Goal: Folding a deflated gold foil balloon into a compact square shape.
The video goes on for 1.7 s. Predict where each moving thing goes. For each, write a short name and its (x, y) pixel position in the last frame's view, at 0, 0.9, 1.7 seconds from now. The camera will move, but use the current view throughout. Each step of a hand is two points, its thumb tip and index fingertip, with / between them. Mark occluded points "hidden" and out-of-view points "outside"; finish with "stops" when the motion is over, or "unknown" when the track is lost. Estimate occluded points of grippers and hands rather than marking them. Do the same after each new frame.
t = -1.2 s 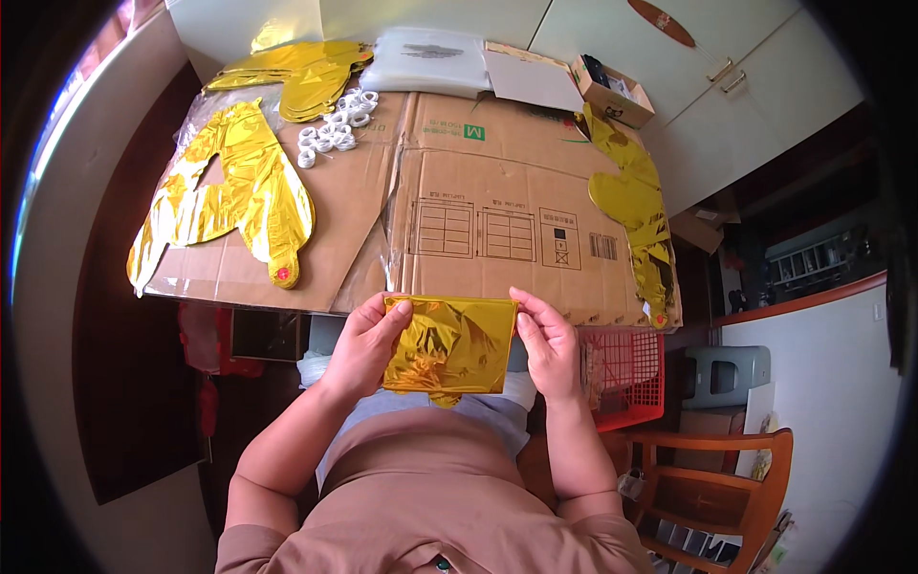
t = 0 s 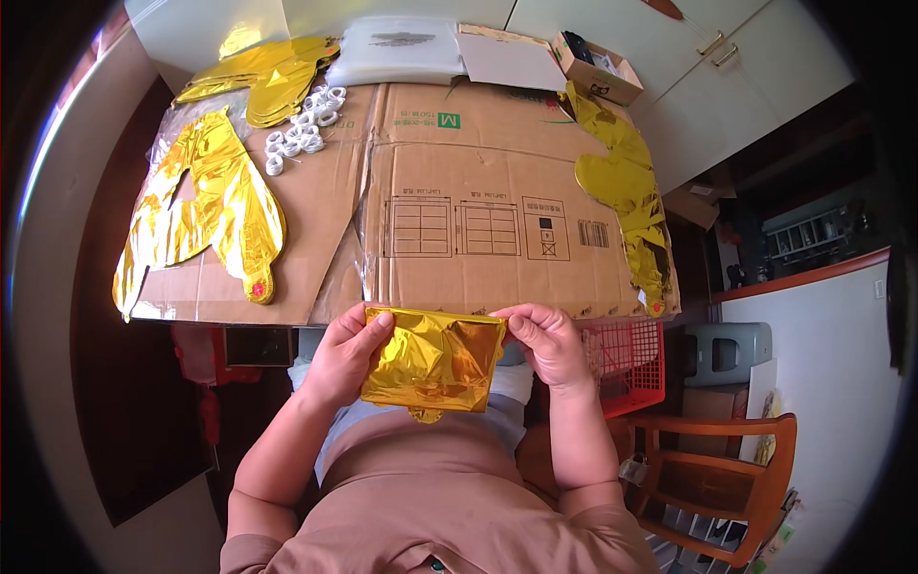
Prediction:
left hand: (385, 313)/(400, 312) (384, 316)/(400, 320) (400, 334)/(412, 318)
right hand: (508, 318)/(493, 316) (501, 322)/(489, 303) (485, 327)/(476, 323)

